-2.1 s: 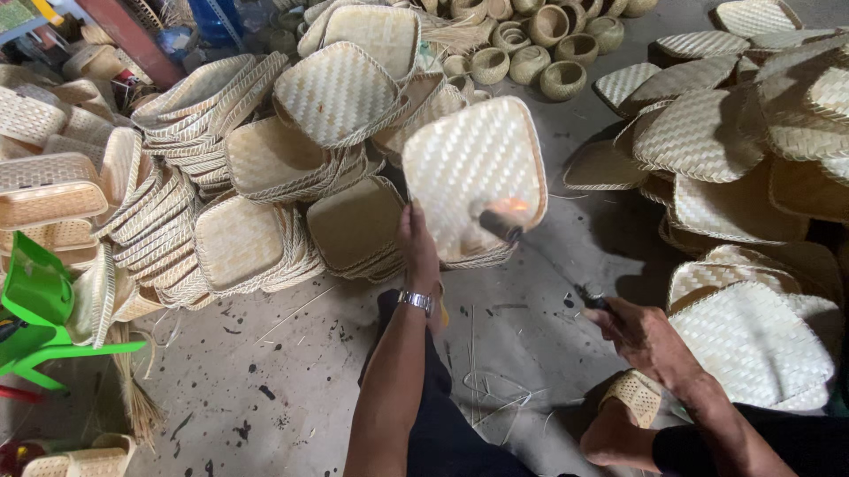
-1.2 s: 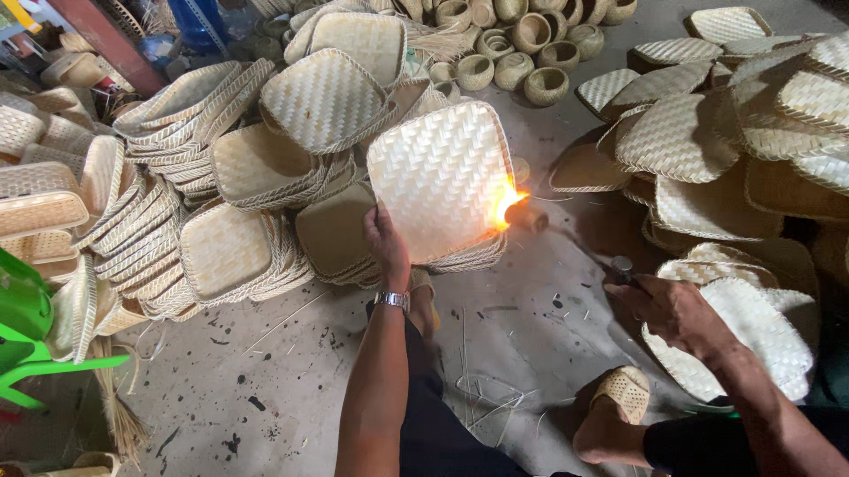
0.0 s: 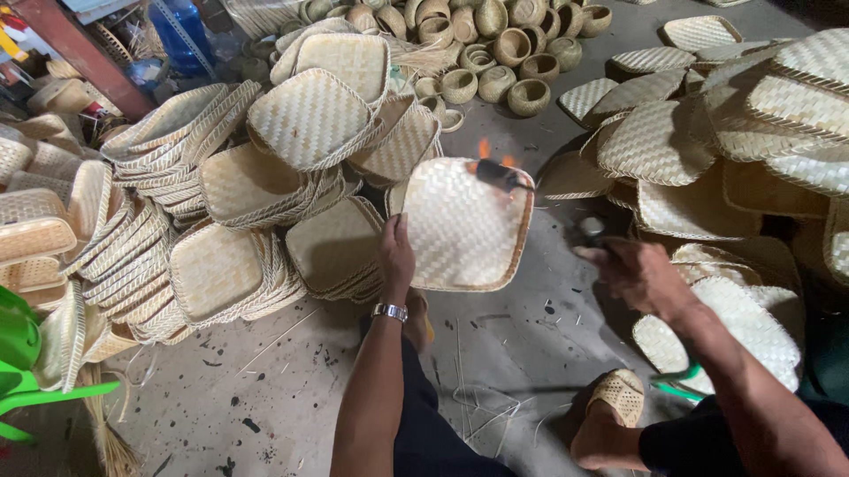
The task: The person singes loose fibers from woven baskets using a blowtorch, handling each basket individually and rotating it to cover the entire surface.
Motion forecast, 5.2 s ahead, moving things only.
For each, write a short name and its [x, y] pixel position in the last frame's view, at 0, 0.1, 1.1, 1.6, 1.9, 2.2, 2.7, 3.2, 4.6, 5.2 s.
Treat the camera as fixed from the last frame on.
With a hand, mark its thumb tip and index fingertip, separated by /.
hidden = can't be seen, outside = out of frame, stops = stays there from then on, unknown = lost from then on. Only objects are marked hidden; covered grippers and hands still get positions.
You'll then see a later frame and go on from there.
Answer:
gas blowtorch: [554, 212] [540, 214] [662, 238] [593, 259] [594, 254] [546, 257] [554, 224] [521, 262] [526, 268] [590, 204]
square woven bamboo tray: [467, 225] [472, 225] [489, 266] [492, 259] [488, 251] [489, 244] [463, 233] [460, 219] [446, 197] [427, 203]
left hand: [401, 221]/[403, 214] [407, 220]/[410, 213] [483, 234]/[472, 215] [463, 250]/[464, 234] [441, 244]/[443, 231] [435, 242]/[440, 229] [407, 239]/[409, 226] [401, 233]/[401, 224] [386, 225]/[382, 215] [358, 237]/[364, 223]
right hand: [596, 258]/[597, 266] [580, 263]/[587, 273] [690, 300]/[686, 330] [627, 305]/[629, 328] [621, 306]/[616, 322] [592, 312]/[590, 326] [604, 274]/[603, 287] [591, 315]/[571, 301] [595, 309]/[575, 286] [643, 249]/[638, 251]

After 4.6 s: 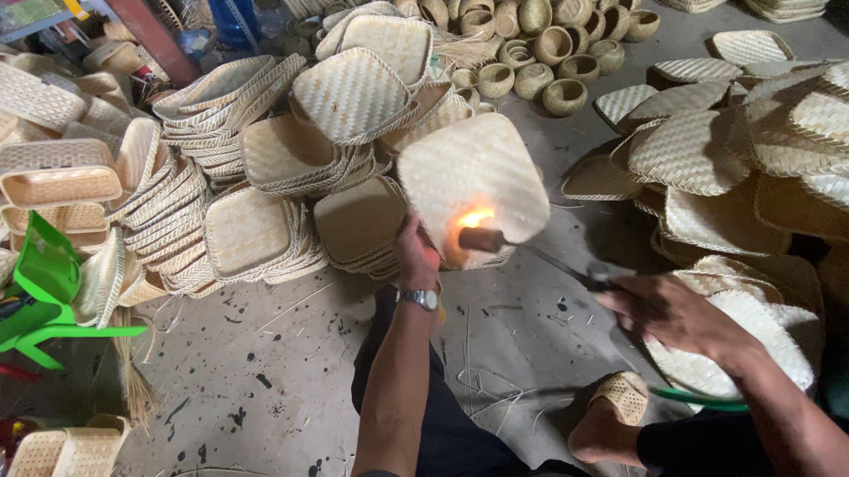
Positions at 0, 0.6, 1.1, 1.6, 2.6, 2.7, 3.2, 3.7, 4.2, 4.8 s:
gas blowtorch: [548, 261] [617, 205] [601, 258] [781, 251] [687, 243] [685, 246] [668, 245] [661, 243] [659, 243] [647, 233]
square woven bamboo tray: [474, 188] [461, 194] [475, 187] outside hidden hidden hidden hidden hidden hidden
square woven bamboo tray: [483, 187] [483, 187] [483, 187] [483, 187] [483, 187] [473, 121] [473, 118] [472, 103] [480, 134] [511, 87]
left hand: [412, 211]/[410, 200] [386, 219]/[392, 206] [415, 229]/[416, 222] [669, 134]/[642, 114] [427, 239]/[412, 243] [424, 243]/[415, 250] [425, 248]/[415, 249] [433, 255]/[419, 246] [465, 253]/[466, 250] [438, 184]/[435, 172]
right hand: [613, 306]/[595, 283] [667, 252]/[661, 255] [649, 313]/[653, 328] [779, 310]/[756, 338] [702, 308]/[695, 318] [702, 311]/[696, 323] [684, 307]/[679, 320] [677, 299]/[673, 324] [675, 301]/[676, 326] [666, 295]/[664, 319]

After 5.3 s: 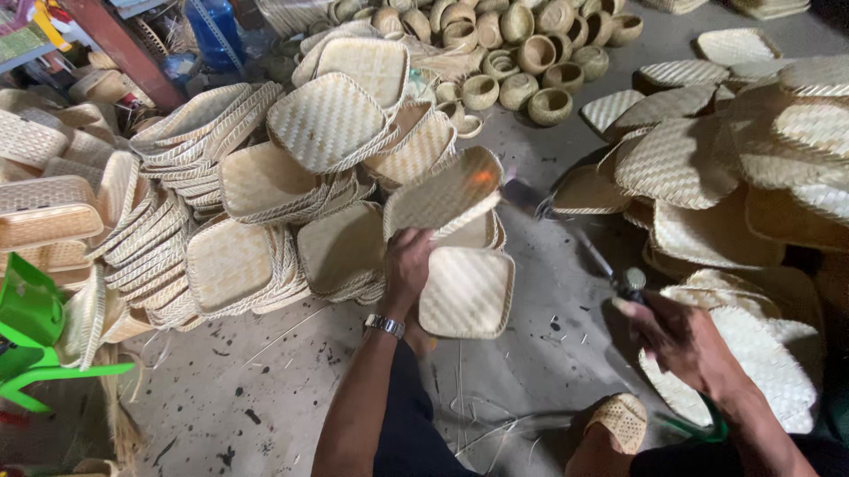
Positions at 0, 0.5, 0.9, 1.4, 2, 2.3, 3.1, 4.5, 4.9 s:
gas blowtorch: [590, 246] [616, 240] [617, 216] [631, 237] [564, 179] [657, 198] [652, 185] [537, 280] [564, 254]
square woven bamboo tray: [443, 196] [458, 188] [468, 200] [465, 188] [505, 196] [495, 192] [549, 300] [426, 190] [432, 196]
left hand: [430, 243]/[432, 230] [450, 264]/[457, 250] [454, 282]/[464, 266] [451, 272]/[458, 261] [475, 283]/[482, 275] [488, 282]/[493, 271] [470, 242]/[467, 226] [377, 240]/[385, 238] [382, 238]/[389, 238]
right hand: [629, 313]/[626, 320] [656, 300]/[664, 328] [653, 274]/[662, 297] [674, 300]/[669, 315] [617, 232]/[621, 256] [660, 269]/[665, 301] [648, 279]/[654, 285] [580, 331]/[574, 326] [608, 310]/[605, 300]

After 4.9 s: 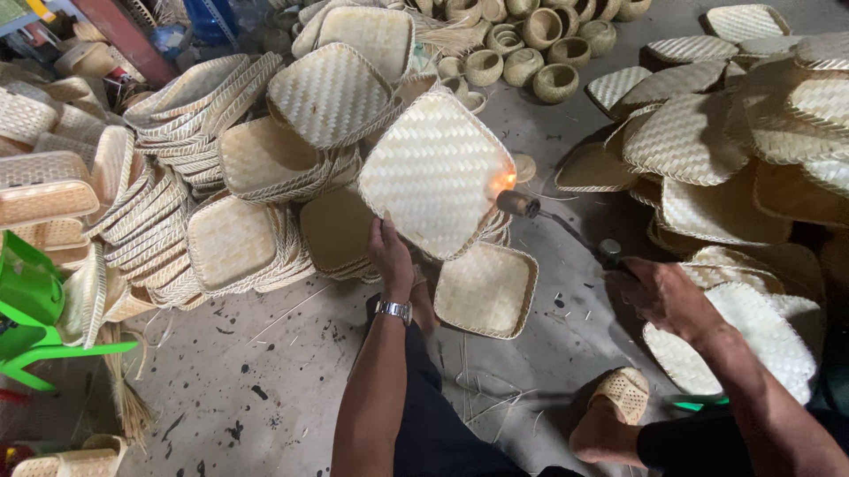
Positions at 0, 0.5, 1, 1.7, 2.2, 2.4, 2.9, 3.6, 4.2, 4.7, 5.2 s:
gas blowtorch: [570, 231] [593, 225] [596, 226] [605, 212] [697, 218] [688, 224] [599, 244] [631, 237] [654, 242] [576, 244] [618, 213]
square woven bamboo tray: [436, 174] [450, 194] [456, 212] [483, 226] [525, 256] [539, 274] [499, 246] [495, 218] [496, 211] [515, 199] [506, 202]
left hand: [386, 217]/[392, 218] [387, 211]/[393, 221] [394, 215]/[397, 213] [429, 214]/[431, 207] [503, 228]/[526, 208] [537, 248]/[528, 231] [481, 231]/[477, 222] [434, 219]/[441, 212] [417, 222]/[431, 215] [460, 230]/[463, 219] [441, 223]/[447, 211]
right hand: [615, 285]/[612, 275] [634, 277]/[625, 264] [632, 268]/[640, 285] [645, 272]/[640, 276] [717, 278]/[718, 310] [708, 283]/[710, 314] [649, 305]/[650, 326] [661, 294]/[665, 323] [689, 294]/[693, 325] [622, 297]/[618, 316] [651, 270]/[656, 286]

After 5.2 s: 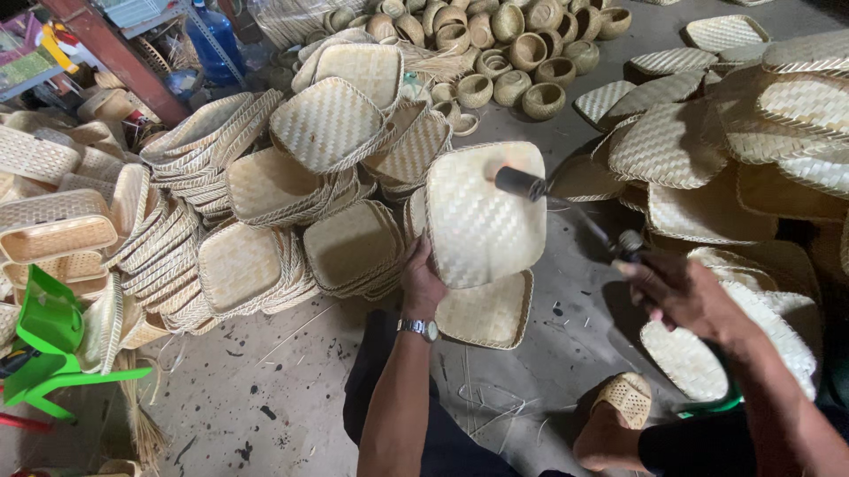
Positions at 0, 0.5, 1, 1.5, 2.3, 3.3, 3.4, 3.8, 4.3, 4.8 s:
gas blowtorch: [589, 220] [604, 241] [529, 260] [617, 209] [590, 237] outside [828, 237] [761, 216] [723, 230] [678, 234]
square woven bamboo tray: [486, 215] [453, 191] [458, 192] [458, 204] [436, 185] outside [803, 39] stops
square woven bamboo tray: [484, 310] [484, 310] [484, 310] [484, 310] [484, 310] [484, 310] [484, 310] [484, 310] [490, 301] [506, 277]
left hand: [425, 237]/[431, 226] [400, 232]/[408, 216] [414, 229]/[419, 214] [401, 236]/[408, 224] [392, 230]/[403, 214] [615, 191]/[613, 171] [560, 245]/[564, 235] [458, 325]/[435, 329] [449, 335]/[436, 338] [469, 315]/[467, 313]
right hand: [622, 273]/[630, 289] [646, 294]/[660, 317] [582, 305]/[576, 308] [663, 265]/[652, 253] [636, 294]/[650, 318] [837, 313]/[810, 333] [819, 306]/[794, 324] [762, 289]/[748, 301] [725, 296]/[718, 306] [691, 296]/[687, 326]

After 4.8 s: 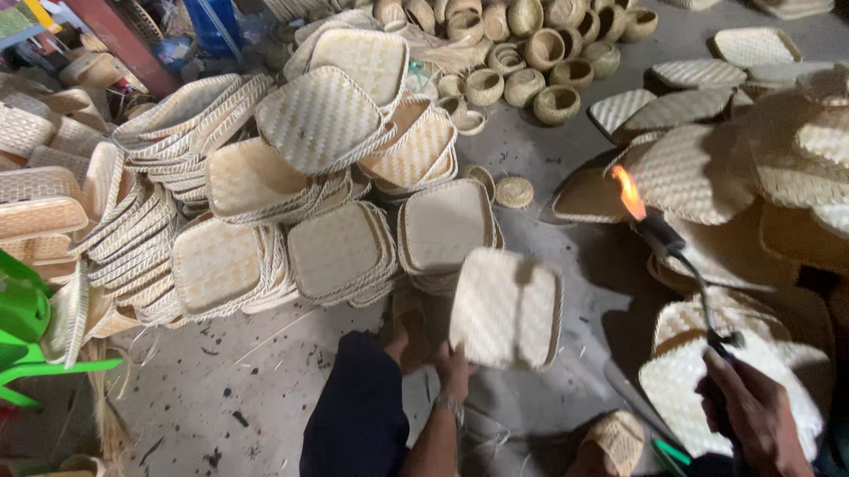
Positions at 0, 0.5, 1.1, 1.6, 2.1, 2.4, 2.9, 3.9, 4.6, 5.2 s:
gas blowtorch: [700, 286] [582, 273] [564, 264] [619, 275] [606, 299] [586, 329] [574, 246] [710, 225] [665, 225] [579, 297]
square woven bamboo tray: [505, 309] [500, 262] [496, 260] [476, 241] [468, 224] [457, 216] [496, 237] [568, 314] [569, 363] [505, 288]
left hand: [462, 341]/[460, 338] [432, 285]/[429, 274] [427, 282]/[425, 270] [414, 278]/[415, 270] [411, 273]/[410, 261] [407, 269]/[406, 259] [436, 279]/[438, 275] [491, 342]/[465, 320] [487, 337]/[485, 320] [445, 296]/[441, 288]
right hand: [711, 358]/[702, 389] [615, 339]/[608, 360] [606, 333]/[606, 361] [654, 344]/[659, 383] [644, 367]/[639, 372] [623, 398]/[618, 380] [602, 314]/[603, 338] [660, 315]/[667, 319] [650, 317]/[659, 312] [607, 374]/[598, 362]

